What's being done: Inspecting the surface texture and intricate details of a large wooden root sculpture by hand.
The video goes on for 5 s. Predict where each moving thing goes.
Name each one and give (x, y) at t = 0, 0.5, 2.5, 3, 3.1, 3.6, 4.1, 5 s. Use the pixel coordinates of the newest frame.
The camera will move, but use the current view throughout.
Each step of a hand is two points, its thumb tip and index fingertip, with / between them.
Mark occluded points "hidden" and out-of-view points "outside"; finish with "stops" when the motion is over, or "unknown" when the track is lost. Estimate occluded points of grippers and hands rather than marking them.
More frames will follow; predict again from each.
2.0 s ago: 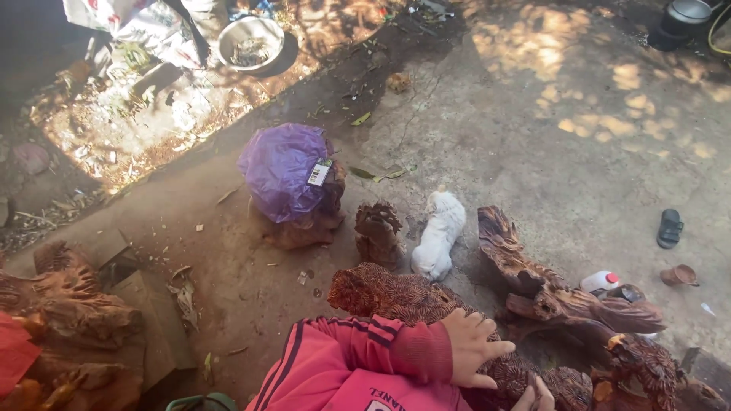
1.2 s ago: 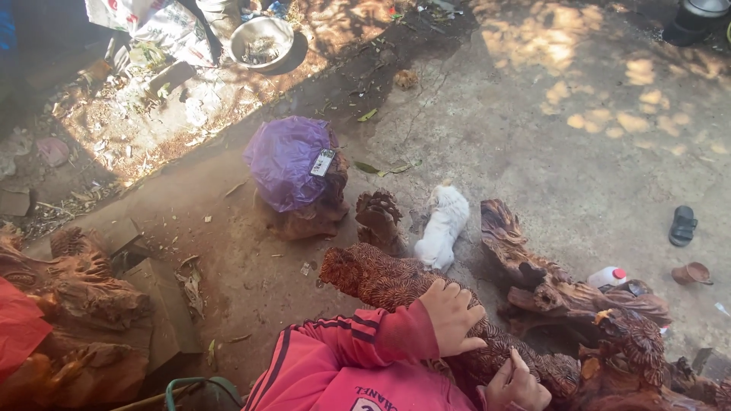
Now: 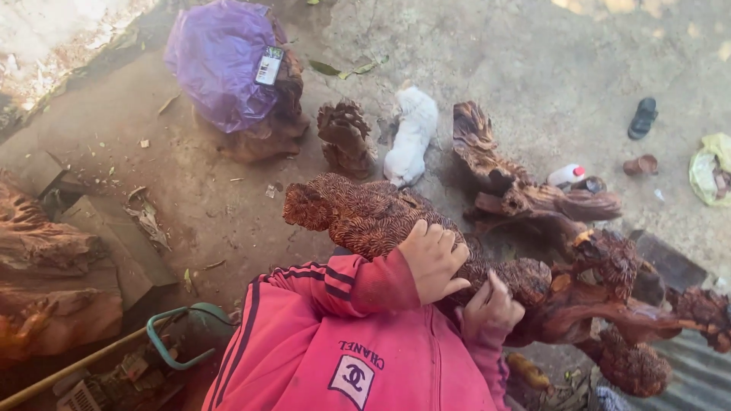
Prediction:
left hand: (469, 285)/(457, 249) (468, 286)/(452, 255) (460, 275)/(442, 240) (457, 271)/(439, 239) (455, 270)/(438, 237) (459, 272)/(441, 244) (461, 272)/(445, 242) (463, 278)/(452, 244)

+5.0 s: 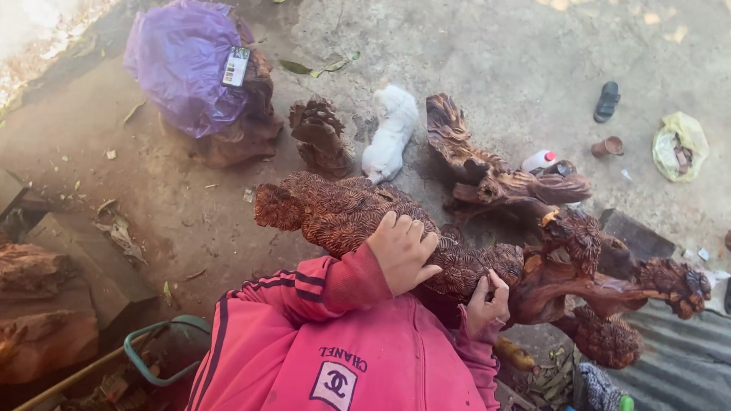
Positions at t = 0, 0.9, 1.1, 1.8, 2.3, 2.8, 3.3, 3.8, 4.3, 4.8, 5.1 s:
left hand: (442, 270)/(429, 238) (444, 271)/(434, 237) (441, 271)/(433, 239) (427, 257)/(426, 230) (422, 240)/(428, 218) (397, 260)/(404, 232) (396, 269)/(405, 230) (390, 276)/(412, 240) (382, 272)/(411, 242) (380, 269)/(406, 240) (379, 269)/(404, 240)
right hand: (488, 276)/(494, 271) (485, 261)/(487, 261) (480, 291)/(483, 290) (496, 287)/(499, 282) (440, 243)/(441, 242) (436, 250)/(435, 244) (475, 275)/(475, 277) (464, 275)/(463, 278) (431, 257)/(434, 261) (443, 264)/(447, 267) (454, 256)/(457, 259)

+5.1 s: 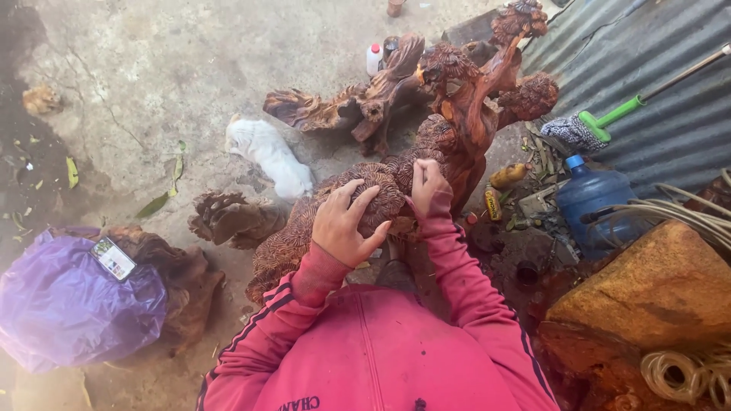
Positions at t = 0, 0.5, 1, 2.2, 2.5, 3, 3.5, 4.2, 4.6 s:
left hand: (389, 221)/(378, 186) (388, 221)/(379, 186) (389, 220)/(380, 187) (391, 223)/(383, 189) (393, 222)/(384, 189) (404, 190)/(388, 166) (397, 187)/(384, 170) stops
right hand: (413, 162)/(416, 162) (411, 195)/(414, 195) (433, 202)/(434, 203) (442, 183)/(444, 184) (446, 193)/(448, 194) (482, 116)/(488, 116) (495, 91)/(503, 97) (515, 81)/(512, 93) (502, 86)/(500, 98)

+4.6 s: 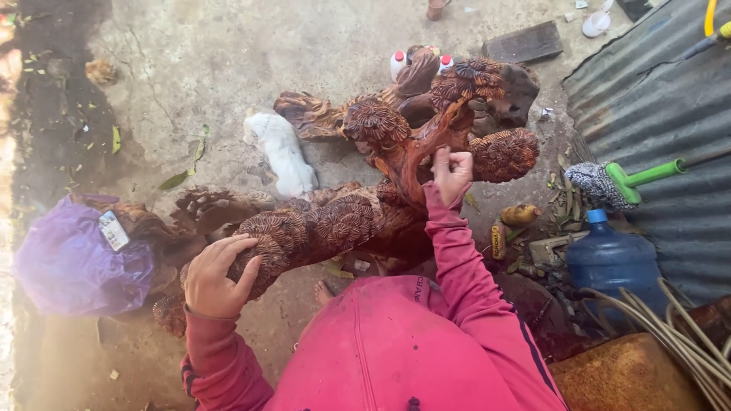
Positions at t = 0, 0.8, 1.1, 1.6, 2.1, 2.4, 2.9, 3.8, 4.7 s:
right hand: (444, 150)/(443, 161) (429, 181)/(430, 170) (446, 177)/(445, 188) (442, 178)/(438, 184) (439, 194)/(441, 176) (433, 203)/(439, 184) (446, 191)/(453, 176) (458, 131)/(461, 123) (447, 119)/(448, 102)

